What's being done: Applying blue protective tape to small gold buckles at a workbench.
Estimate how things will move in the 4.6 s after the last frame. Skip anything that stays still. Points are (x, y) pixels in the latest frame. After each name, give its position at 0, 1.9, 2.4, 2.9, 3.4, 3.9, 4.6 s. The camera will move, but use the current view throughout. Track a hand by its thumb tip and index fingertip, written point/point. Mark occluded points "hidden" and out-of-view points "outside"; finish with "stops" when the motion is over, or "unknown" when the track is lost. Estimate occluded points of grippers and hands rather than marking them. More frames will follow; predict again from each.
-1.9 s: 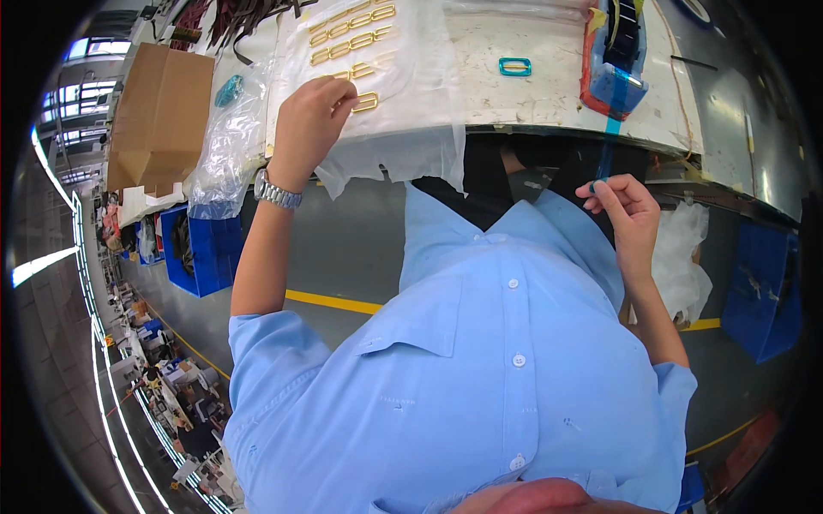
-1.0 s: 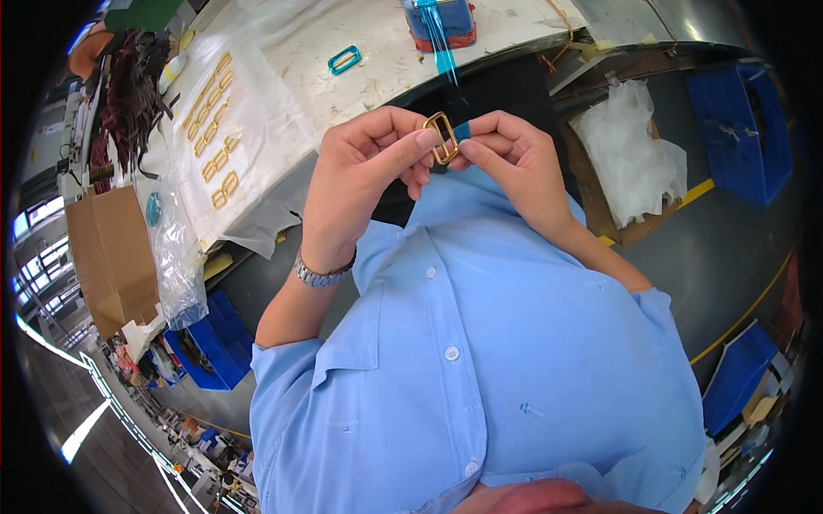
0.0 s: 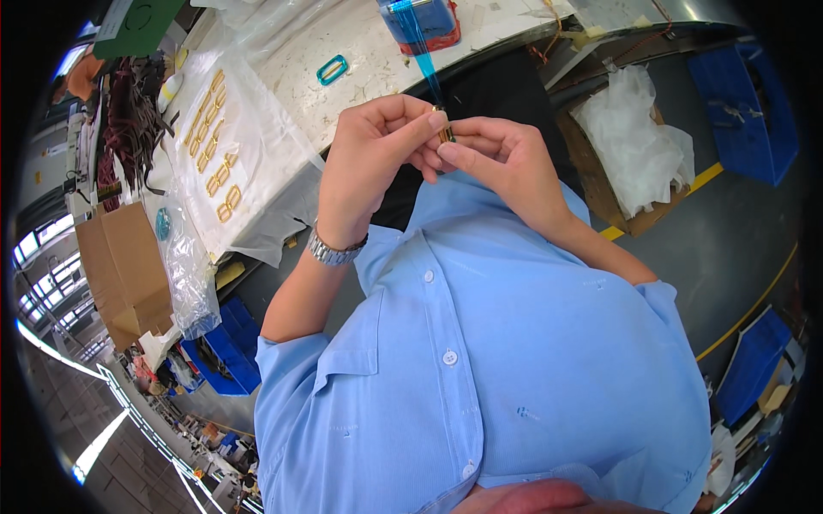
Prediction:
small gold buckle: (445, 131) (453, 98) (454, 85) (430, 74) (424, 75) (419, 64) (411, 47)
blue protective tape strip: (431, 77) (438, 56) (437, 51) (427, 53) (415, 39) (412, 34) (410, 29)
left hand: (439, 113)/(442, 123) (446, 102)/(455, 103) (445, 108)/(455, 112) (429, 90)/(432, 87) (417, 56)/(423, 76) (416, 44)/(416, 67) (399, 65)/(402, 26)
right hand: (448, 148)/(438, 133) (450, 114)/(442, 77) (452, 102)/(439, 81) (440, 80)/(423, 83) (435, 105)/(421, 90) (423, 84)/(413, 46) (412, 63)/(407, 46)

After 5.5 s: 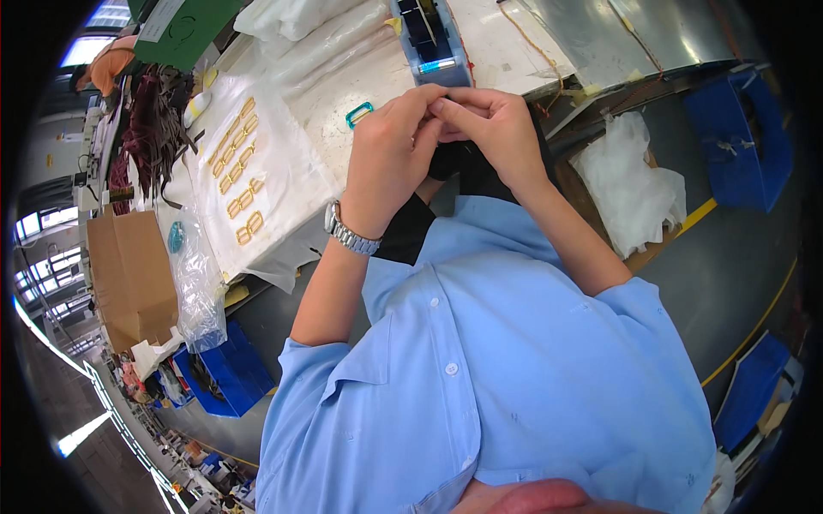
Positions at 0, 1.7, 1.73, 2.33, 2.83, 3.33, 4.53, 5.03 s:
small gold buckle: (255, 222) (255, 222) (255, 222) (255, 222) (255, 222) (255, 222) (449, 169) (457, 167)
blue protective tape strip: hidden hidden hidden (430, 53) (447, 120) (463, 115) (450, 129) (449, 124)
left hand: (435, 118)/(439, 92) (357, 128)/(345, 108) (355, 127)/(343, 106) (403, 37)/(412, 13) (378, 19)/outside (248, 222)/(246, 220) (442, 160)/(448, 173) (456, 157)/(456, 169)
right hand: (438, 104)/(430, 99) (493, 58)/(482, 49) (485, 52)/(476, 45) (436, 53)/(437, 56) (461, 173)/(462, 179) (475, 164)/(473, 174) (468, 183)/(456, 172) (462, 187)/(454, 173)

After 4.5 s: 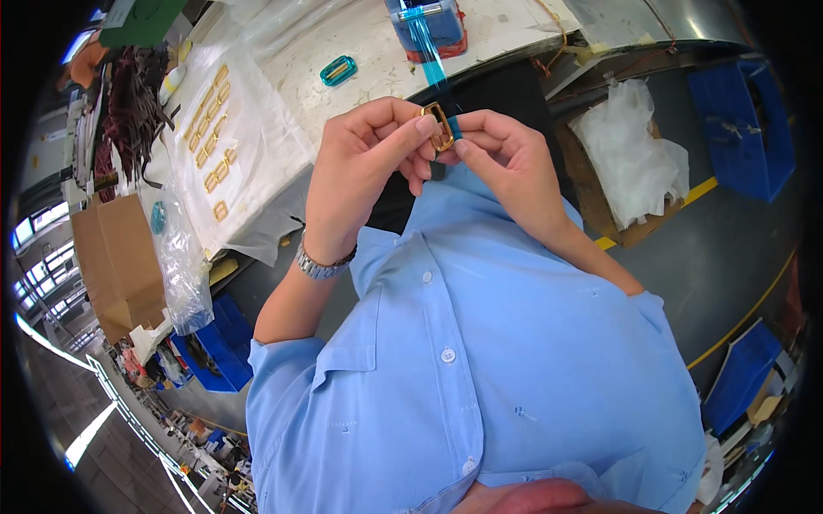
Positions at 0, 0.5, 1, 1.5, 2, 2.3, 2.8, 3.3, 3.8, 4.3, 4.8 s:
small gold buckle: (437, 127) (447, 125) (450, 117) (455, 116) (446, 105) (445, 100) (450, 88) (437, 88) (429, 80) (422, 67) (422, 55)
blue protective tape strip: (438, 84) (437, 77) (436, 74) (440, 72) (435, 64) (436, 63) (438, 50) (430, 58) (425, 45) (417, 35) (418, 30)
left hand: (428, 116)/(435, 131) (444, 114)/(445, 127) (418, 101)/(427, 111) (445, 108)/(459, 112) (436, 104)/(453, 113) (434, 103)/(442, 111) (437, 96)/(450, 97) (436, 113)/(435, 103) (428, 79)/(432, 88) (422, 56)/(419, 80) (412, 55)/(403, 61)
right hand: (458, 144)/(445, 131) (452, 148)/(443, 132) (452, 135)/(443, 128) (463, 131)/(447, 136) (453, 125)/(460, 107) (448, 118)/(449, 76) (446, 107)/(435, 81) (442, 98)/(428, 88) (443, 98)/(421, 89) (432, 92)/(429, 39) (425, 82)/(422, 40)

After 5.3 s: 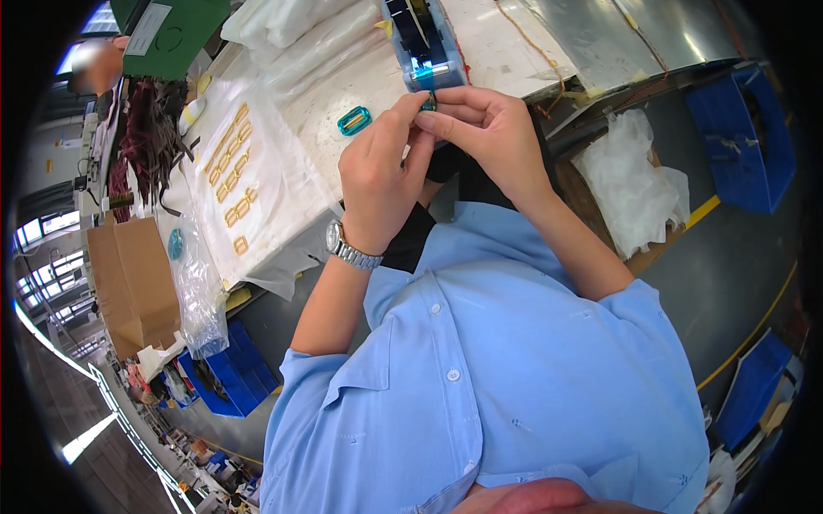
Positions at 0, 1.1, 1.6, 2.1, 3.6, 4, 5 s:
small gold buckle: (428, 103) (435, 167) (425, 171) (429, 166) hidden hidden (355, 119)
blue protective tape strip: hidden hidden hidden hidden (430, 50) (458, 119) (452, 125)
left hand: (426, 127)/(423, 94) (431, 187)/(427, 159) (415, 193)/(405, 166) (416, 188)/(406, 160) (413, 40)/(408, 9) (406, 17)/outside (234, 248)/(231, 243)
right hand: (427, 119)/(422, 98) (444, 193)/(427, 155) (434, 180)/(417, 162) (430, 164)/(420, 142) (433, 53)/(438, 56) (470, 165)/(470, 167) (468, 166)/(461, 174)

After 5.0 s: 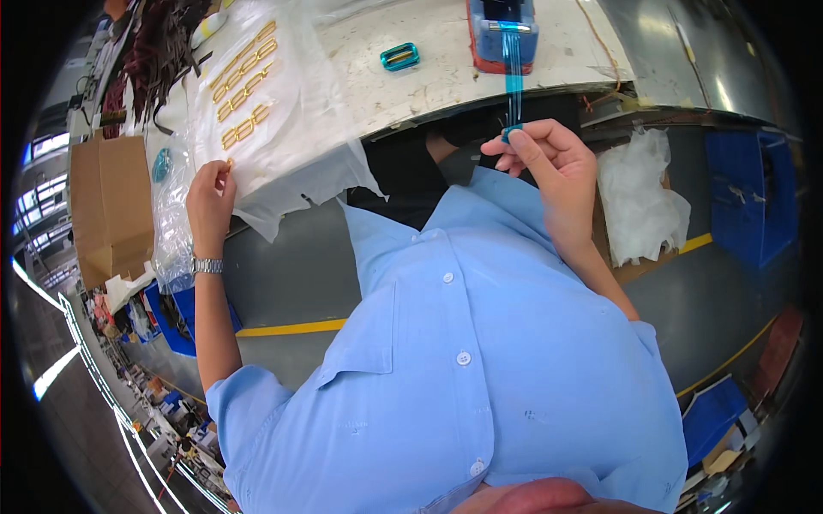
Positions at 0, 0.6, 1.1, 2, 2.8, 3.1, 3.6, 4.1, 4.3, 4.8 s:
small gold buckle: (228, 164) (459, 116) (514, 123) (514, 111) (522, 120) (517, 110) (515, 98) (519, 89) (516, 83) (519, 62)
blue protective tape strip: (514, 87) (516, 90) (511, 86) (510, 77) (513, 77) (512, 71) (511, 65) (514, 62) (512, 58) (509, 44)
left hand: (229, 169)/(226, 163) (433, 106)/(441, 113) (507, 109)/(502, 124) (513, 107)/(505, 122) (502, 110)/(512, 118) (502, 111)/(516, 121) (495, 100)/(502, 103) (500, 112)/(504, 98) (501, 100)/(506, 90) (508, 63)/(503, 76)
right hand: (519, 131)/(509, 137) (520, 141)/(515, 139) (516, 144)/(504, 136) (511, 131)/(498, 126) (535, 133)/(505, 133) (516, 135)/(502, 131) (509, 115)/(503, 82) (512, 105)/(498, 91) (518, 96)/(498, 91) (508, 82)/(494, 63)

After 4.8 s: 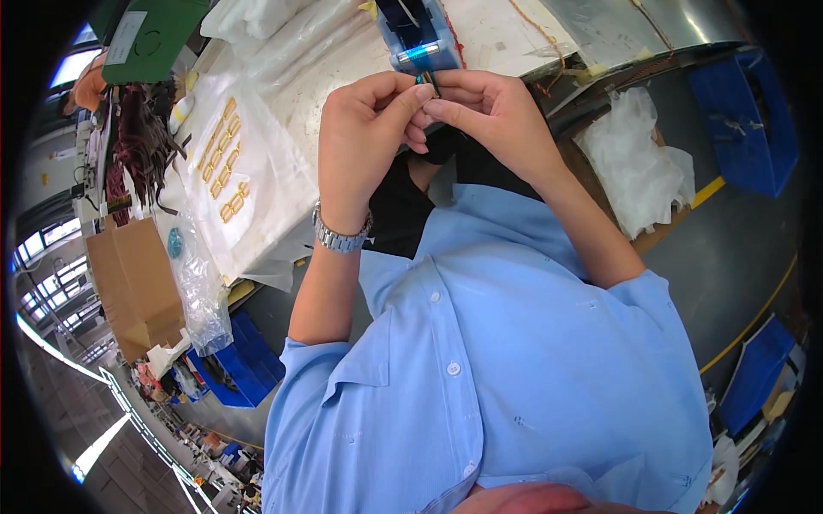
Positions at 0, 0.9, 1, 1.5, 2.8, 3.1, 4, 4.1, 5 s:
small gold buckle: (428, 87) (426, 94) (423, 98) (423, 81) (426, 171) (436, 186) (353, 99) (351, 100) (346, 102)
left hand: (427, 87)/(430, 100) (422, 85)/(417, 113) (419, 80)/(412, 111) (419, 108)/(417, 75) (422, 186)/(416, 153) (433, 204)/(427, 173) (356, 111)/(348, 90) (355, 112)/(346, 90) (356, 113)/(339, 90)
right hand: (433, 106)/(419, 88) (424, 107)/(417, 85) (421, 114)/(410, 85) (416, 101)/(412, 83) (441, 158)/(438, 174) (446, 171)/(446, 182) (452, 154)/(442, 148) (461, 139)/(449, 132) (459, 20)/(453, 26)

